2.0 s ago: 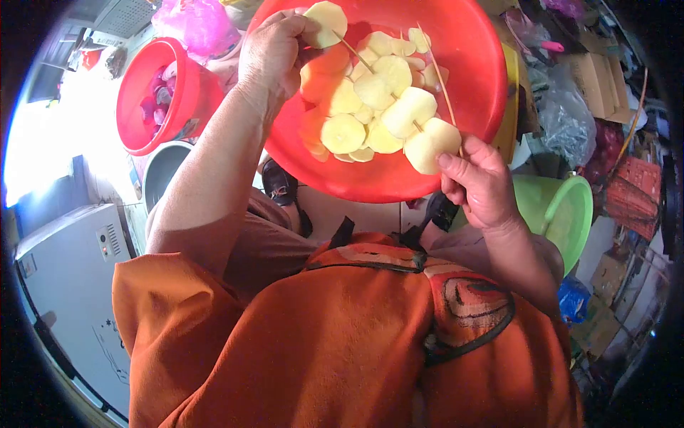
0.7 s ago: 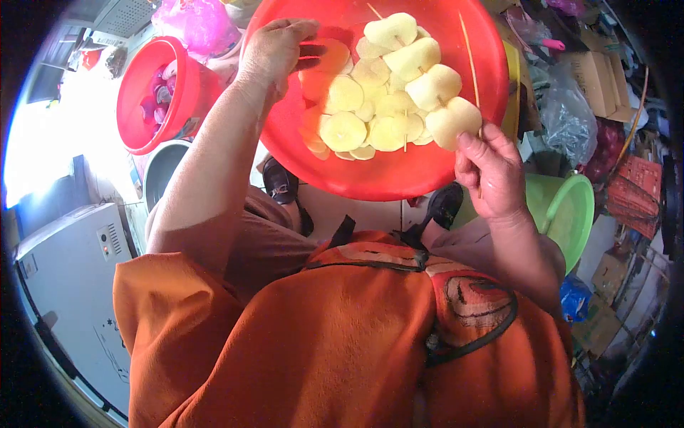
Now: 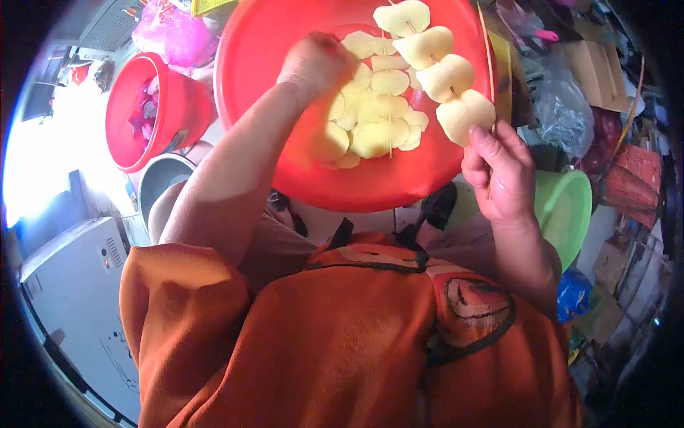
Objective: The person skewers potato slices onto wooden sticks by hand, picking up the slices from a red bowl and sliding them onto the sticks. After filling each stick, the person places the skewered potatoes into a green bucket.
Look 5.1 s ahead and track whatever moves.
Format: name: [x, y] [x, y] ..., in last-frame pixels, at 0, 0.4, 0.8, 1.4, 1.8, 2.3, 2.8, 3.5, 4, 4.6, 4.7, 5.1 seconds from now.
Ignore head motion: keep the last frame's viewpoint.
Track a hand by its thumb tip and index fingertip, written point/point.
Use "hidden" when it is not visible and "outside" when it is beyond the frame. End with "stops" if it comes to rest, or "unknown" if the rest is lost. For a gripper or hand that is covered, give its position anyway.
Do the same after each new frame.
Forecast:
wooden skewer loaded with potato slices: [438, 66] [437, 71] [407, 91] [375, 97] [373, 95] [369, 108] [377, 100] [379, 99] [415, 84] [401, 88] stops
thin wooden stick: [489, 64] [490, 69] [465, 85] [432, 86] [428, 84] [416, 88] [420, 87] [424, 86] [443, 96] [421, 110] [406, 109] [382, 115]
medium potato slice: [402, 17] [399, 23] [368, 48] [331, 53] [331, 53] [330, 64] [343, 56] [346, 61] [404, 56] [397, 47] stops
small potato slice: [358, 45] [358, 48] [343, 17] [294, 21] [307, 30] [312, 41] [332, 33] [341, 39] [399, 35] stops
left hand: [345, 52]/[334, 50] [353, 45]/[347, 33] [327, 15]/[332, 11] [275, 28]/[279, 23] [289, 26]/[294, 24] [293, 32]/[304, 35] [320, 42]/[326, 37] [318, 44]/[322, 43] [296, 68]/[290, 54] [321, 95]/[317, 76] [322, 106]/[315, 91] [318, 126]/[312, 118]
right hand: [477, 129]/[473, 130] [477, 130]/[470, 128] [458, 151]/[448, 141] [425, 160]/[416, 145] [420, 157]/[412, 141] [411, 172]/[405, 148] [416, 164]/[412, 147] [420, 158]/[416, 148] [438, 137]/[427, 129] [436, 169]/[422, 150] [428, 175]/[411, 163] [407, 179]/[393, 166]

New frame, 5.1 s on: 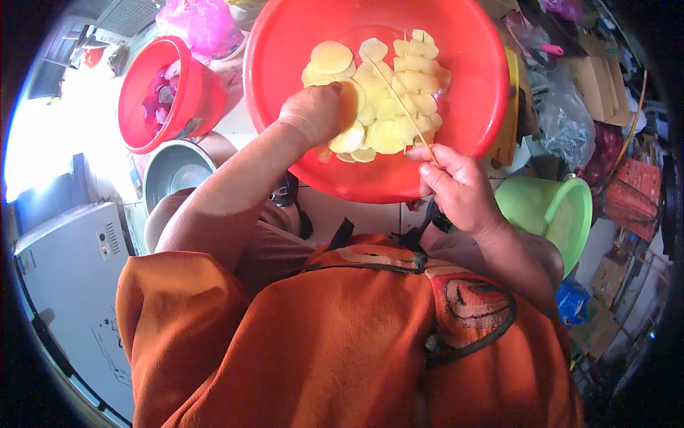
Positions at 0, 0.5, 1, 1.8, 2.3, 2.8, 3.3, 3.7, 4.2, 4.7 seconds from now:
thin wooden stick: [404, 108] [384, 114] [388, 111] [391, 111] [384, 94] [389, 62] [399, 68] [400, 74] [378, 87] hidden
large round potato slice: [345, 100] [347, 61] [341, 53] [361, 66] [364, 63] [420, 126] [430, 119] [433, 123] [413, 141] hidden
round potato slice: [331, 57] [331, 57] [331, 57] [331, 57] [331, 57] [331, 57] [331, 57] [341, 62] [333, 75] [304, 21]
left hand: [339, 118]/[333, 110] [335, 56]/[333, 54] [329, 52]/[333, 45] [346, 49]/[355, 51] [354, 47]/[360, 53] [412, 99]/[410, 100] [348, 58]/[345, 37] [346, 67]/[333, 58] [329, 67]/[330, 61] [291, 15]/[295, 12]
right hand: [425, 167]/[411, 156] [412, 169]/[396, 166] [415, 167]/[400, 174] [415, 167]/[401, 170] [420, 146]/[408, 147] [425, 137]/[422, 125] [437, 135]/[431, 136] [438, 140]/[432, 139] [422, 156]/[414, 151] unknown

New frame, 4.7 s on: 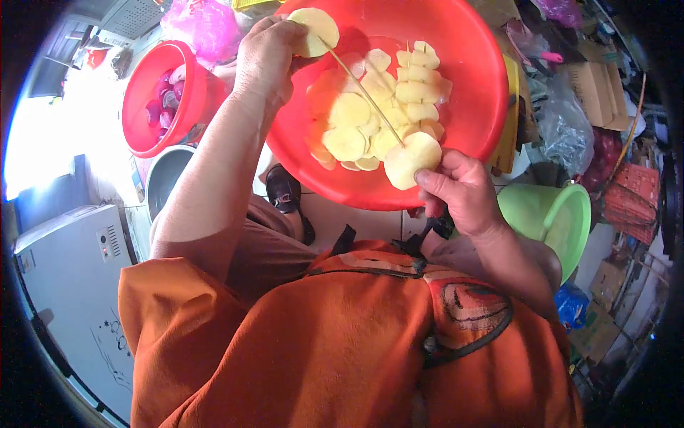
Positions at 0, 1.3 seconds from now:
round potato slice: [313, 32] [378, 82]
left hand: [300, 25]/[303, 22] [367, 59]/[372, 71]

